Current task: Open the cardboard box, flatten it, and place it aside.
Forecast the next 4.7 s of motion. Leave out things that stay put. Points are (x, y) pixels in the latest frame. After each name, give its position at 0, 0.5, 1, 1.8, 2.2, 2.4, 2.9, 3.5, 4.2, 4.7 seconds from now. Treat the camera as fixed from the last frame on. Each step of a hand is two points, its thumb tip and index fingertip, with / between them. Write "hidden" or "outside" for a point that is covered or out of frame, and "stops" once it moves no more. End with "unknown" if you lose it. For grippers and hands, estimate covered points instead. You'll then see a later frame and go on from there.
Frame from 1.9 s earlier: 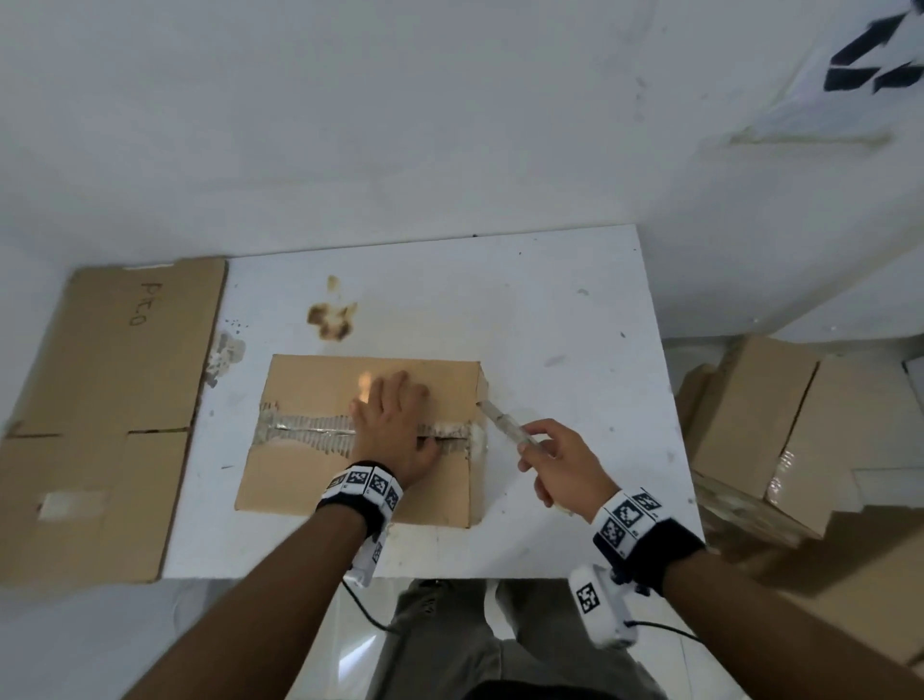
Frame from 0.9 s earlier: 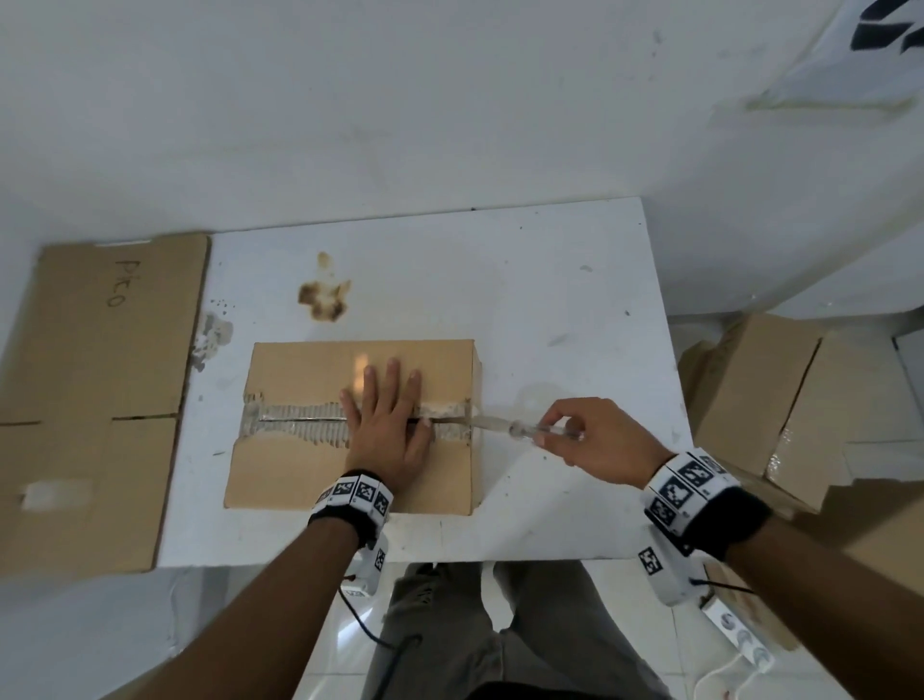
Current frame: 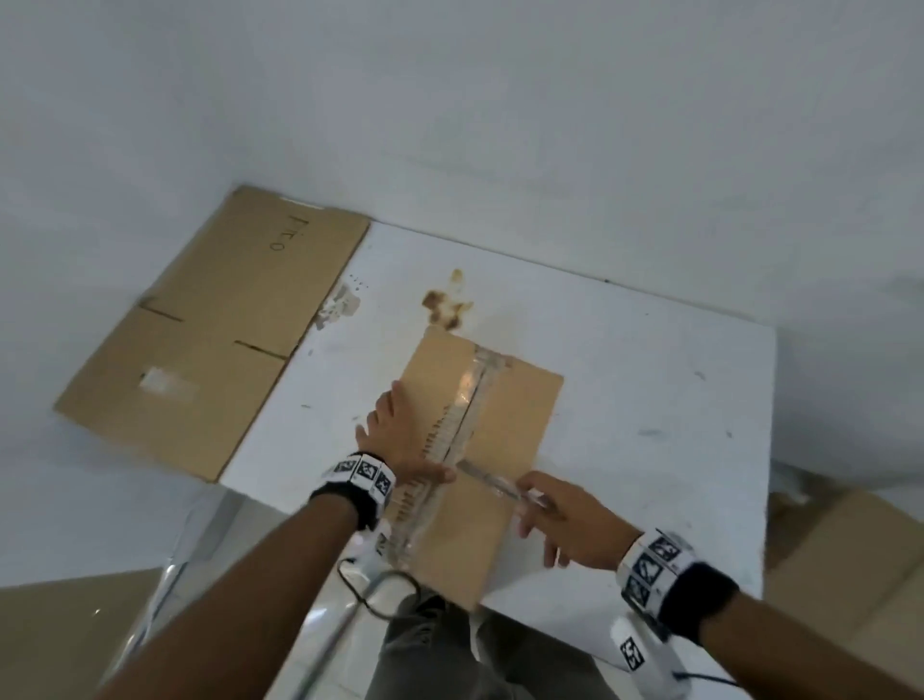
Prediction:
cardboard box with torn tape and green print: (459, 459) (447, 464) (455, 464) (394, 442) (390, 445) (390, 445) (388, 448) (391, 447) (388, 439) (403, 440)
utility knife with green and yellow handle: (505, 486) (513, 446) (627, 356) (552, 479) (564, 483) (537, 475) (554, 473) (565, 474) (537, 485) (582, 470)
left hand: (460, 475)/(391, 381) (460, 476)/(444, 432) (454, 478)/(436, 431) (426, 433)/(415, 410) (422, 435)/(412, 409) (422, 436)/(413, 410) (446, 475)/(437, 444) (476, 467)/(442, 452) (482, 502)/(434, 436) (448, 549)/(440, 540)
right hand: (518, 505)/(514, 502) (516, 448)/(517, 439) (626, 358)/(635, 367) (546, 449)/(536, 476) (552, 467)/(566, 499) (527, 463)/(542, 496) (555, 465)/(574, 496) (558, 481)/(570, 468) (528, 469)/(560, 488) (573, 499)/(577, 453)

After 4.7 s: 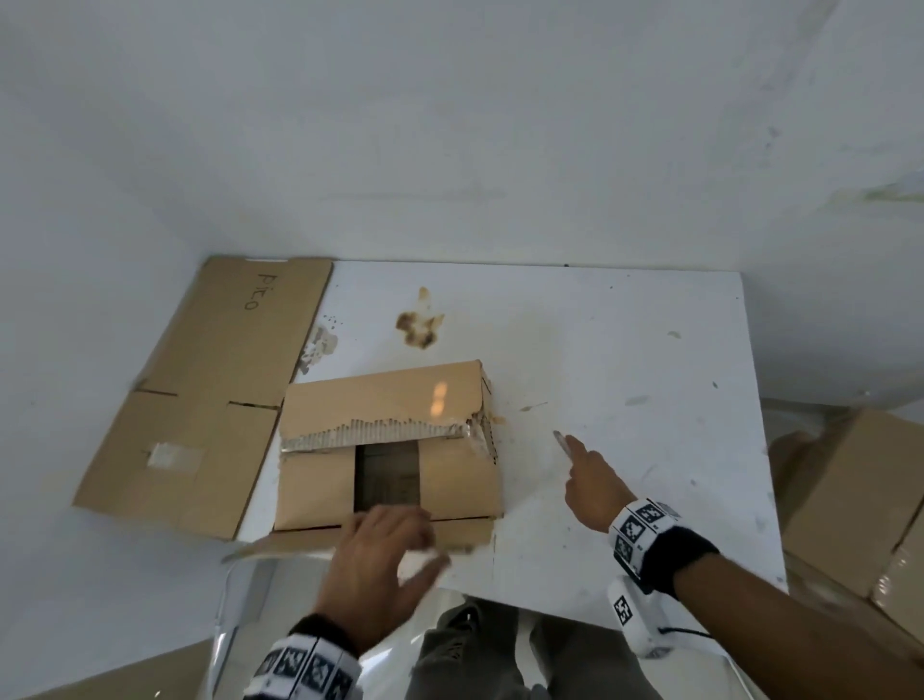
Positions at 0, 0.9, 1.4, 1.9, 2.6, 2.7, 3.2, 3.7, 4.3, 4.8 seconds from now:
cardboard box with torn tape and green print: (384, 459) (438, 398) (417, 388) (361, 385) (336, 383) (333, 383) (392, 335) (400, 347) (365, 358) (326, 370)
utility knife with green and yellow handle: (567, 450) hidden hidden hidden (564, 490) stops
left hand: (444, 554)/(438, 546) (419, 361)/(403, 364) (401, 437)/(383, 423) (368, 404)/(342, 392) (299, 439)/(288, 401) (273, 429)/(302, 391) (425, 394)/(399, 361) (446, 374)/(420, 337) (442, 505)/(428, 448) (436, 425)/(415, 407)
right hand: (571, 481)/(567, 435) (460, 420)/(482, 393) (468, 370)/(480, 339) (407, 433)/(400, 348) (299, 498)/(322, 392) (324, 452)/(340, 370) (457, 322)/(474, 307) (499, 312)/(522, 316) (468, 310)/(493, 305) (387, 419)/(410, 335)

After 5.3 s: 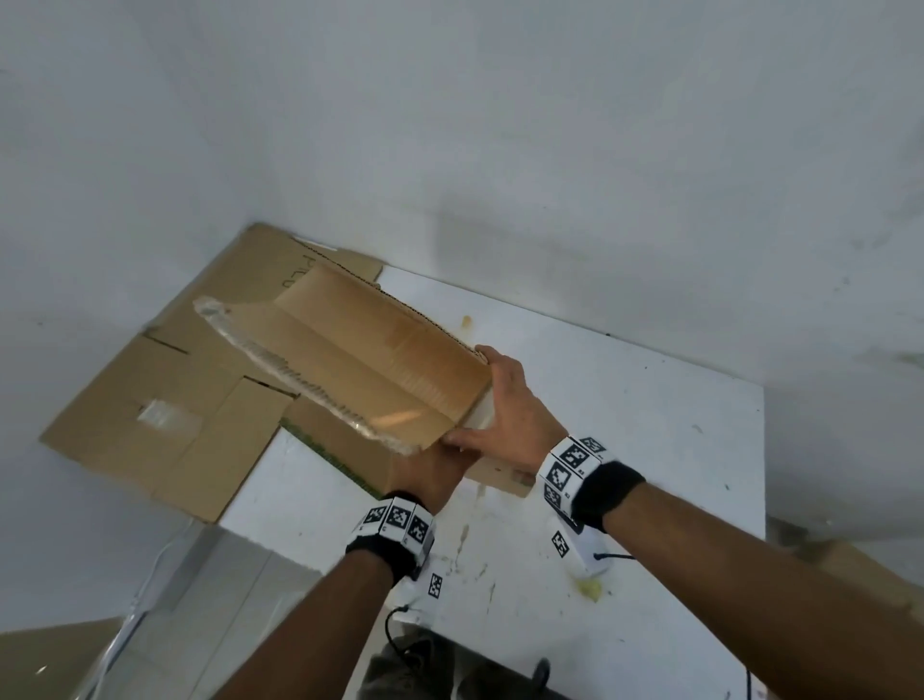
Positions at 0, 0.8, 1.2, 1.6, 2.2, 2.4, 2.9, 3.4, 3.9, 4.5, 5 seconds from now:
cardboard box with torn tape and green print: (368, 372) (403, 366) (413, 362) (410, 390) (413, 399) (413, 392) (358, 349) (324, 357) (337, 368) (360, 407) (372, 423)
left hand: (465, 449)/(459, 434) (401, 402)/(343, 373) (350, 349)/(321, 311) (210, 362)/(240, 341) (410, 350)/(394, 365) (394, 304)/(376, 307) (274, 321)/(258, 334) (310, 383)/(298, 390) (275, 418)/(278, 409) (337, 438)/(280, 455) (304, 430)/(294, 406)
right hand: (442, 439)/(476, 347) (463, 368)/(503, 341) (480, 373)/(517, 347) (500, 423)/(530, 373) (499, 463)/(528, 419) (498, 455)/(526, 407) (414, 398)/(452, 363) (385, 345)/(409, 329) (364, 312)/(408, 329) (432, 370)/(463, 349) (446, 397)/(487, 388)

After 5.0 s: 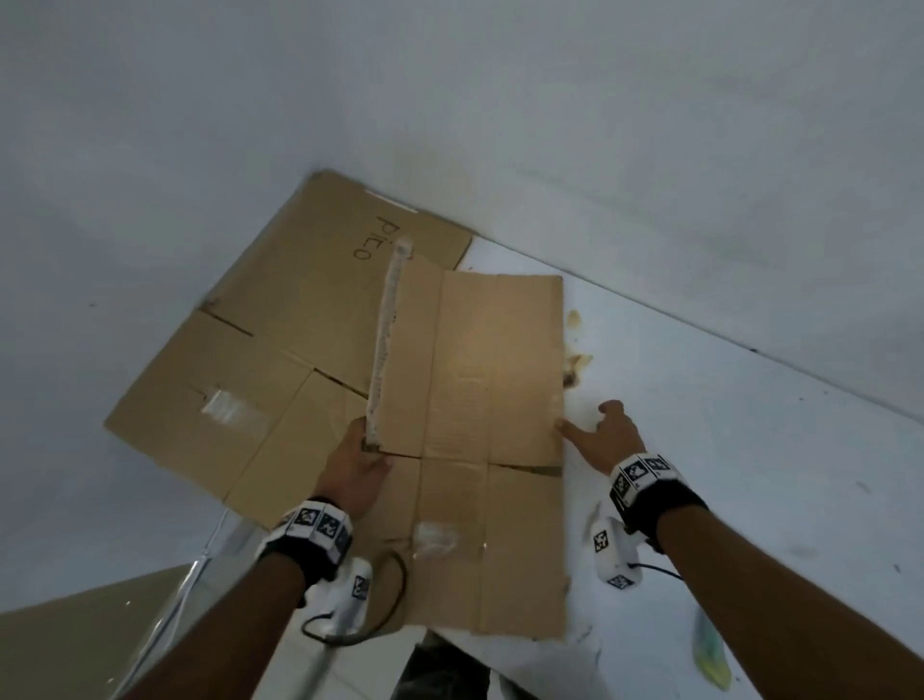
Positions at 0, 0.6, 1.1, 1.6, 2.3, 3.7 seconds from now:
cardboard box with torn tape and green print: (465, 447) (522, 461) (508, 451) (508, 447) (526, 451) (286, 337)
left hand: (389, 455)/(376, 421) (466, 459)/(426, 390) (502, 531)/(450, 446) (530, 612)/(478, 527) (426, 472)/(384, 469) (258, 458)/(214, 388)
right hand: (554, 424)/(599, 411) (612, 459)/(652, 433) (535, 407)/(554, 333) (545, 481)/(581, 427) (596, 444)/(668, 443) (304, 372)/(338, 307)

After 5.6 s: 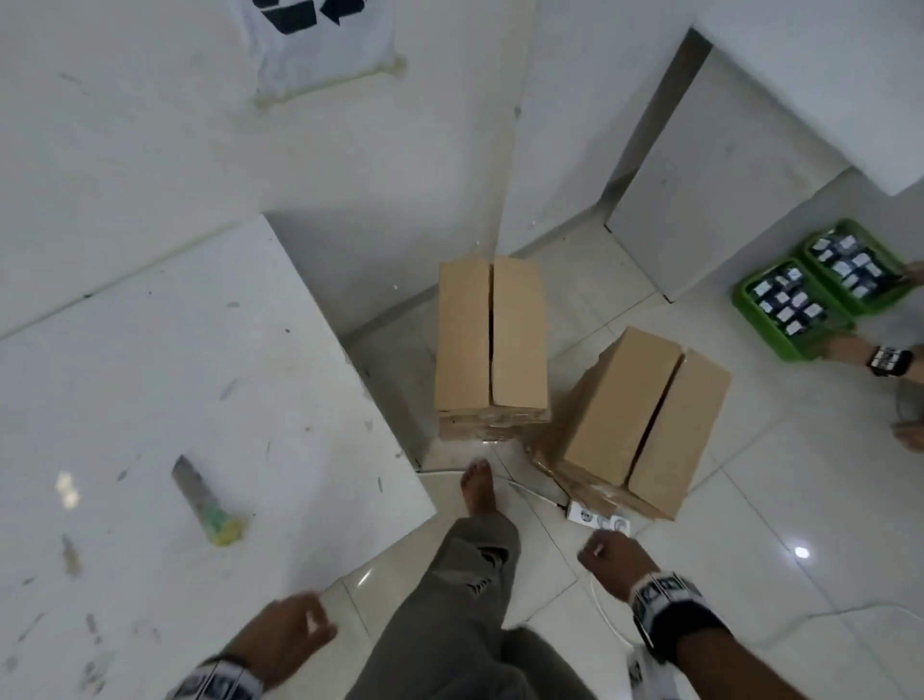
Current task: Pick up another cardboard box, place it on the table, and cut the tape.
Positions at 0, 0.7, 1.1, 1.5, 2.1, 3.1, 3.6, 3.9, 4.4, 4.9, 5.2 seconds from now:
utility knife with green and yellow handle: (206, 502) (206, 502) (206, 502) (206, 502) (198, 492) (45, 635) (1, 686) (3, 677) (43, 653) (87, 609) (147, 557)
cardboard box with clear tape: (492, 342) (488, 330) (473, 212) (13, 330) outside (186, 539) (207, 527) stops
right hand: (576, 556)/(587, 560) (518, 379)/(538, 372) (508, 158)/(531, 132) (43, 276)/(61, 223) (214, 521)/(225, 495) (21, 645)/(57, 610) outside/(7, 661) outside/(16, 652) (24, 649)/(71, 621) (85, 598)/(106, 592) (140, 541)/(164, 534)

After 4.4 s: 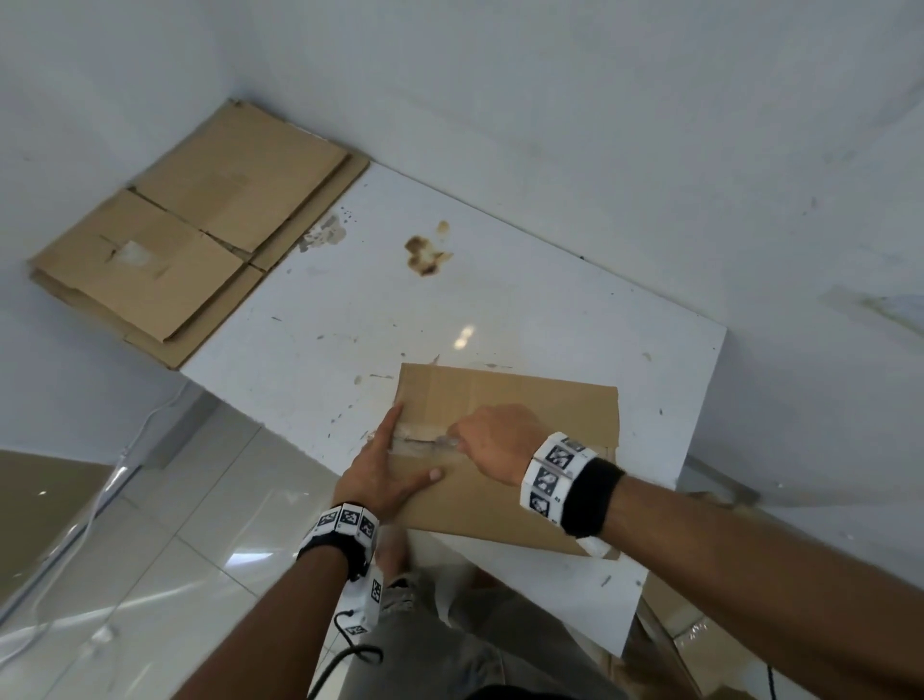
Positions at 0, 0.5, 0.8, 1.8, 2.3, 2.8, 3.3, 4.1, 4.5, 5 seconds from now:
utility knife with green and yellow handle: (445, 442) (473, 445) (518, 461) (626, 468) (603, 472) (614, 463) (594, 459) (614, 424) (594, 405) (579, 422)
cardboard box with clear tape: (505, 458) (505, 458) (505, 458) (453, 443) (439, 440) (433, 432) (432, 431) (435, 395) (433, 401) (438, 424)
left hand: (446, 471)/(402, 398) (472, 479)/(435, 417) (478, 483)/(439, 416) (490, 494)/(451, 444) (545, 468)/(509, 461) (519, 458)/(508, 413) (519, 429)/(511, 404) (482, 375)/(486, 349) (476, 381)/(482, 353) (503, 406)/(511, 387)
right hand: (452, 434)/(462, 441) (488, 446)/(481, 446) (533, 454)/(535, 460) (639, 465)/(635, 479) (618, 474)/(601, 463) (629, 466)/(623, 469) (607, 462)/(597, 465) (614, 434)/(616, 422) (602, 414)/(600, 404) (579, 420)/(575, 412)

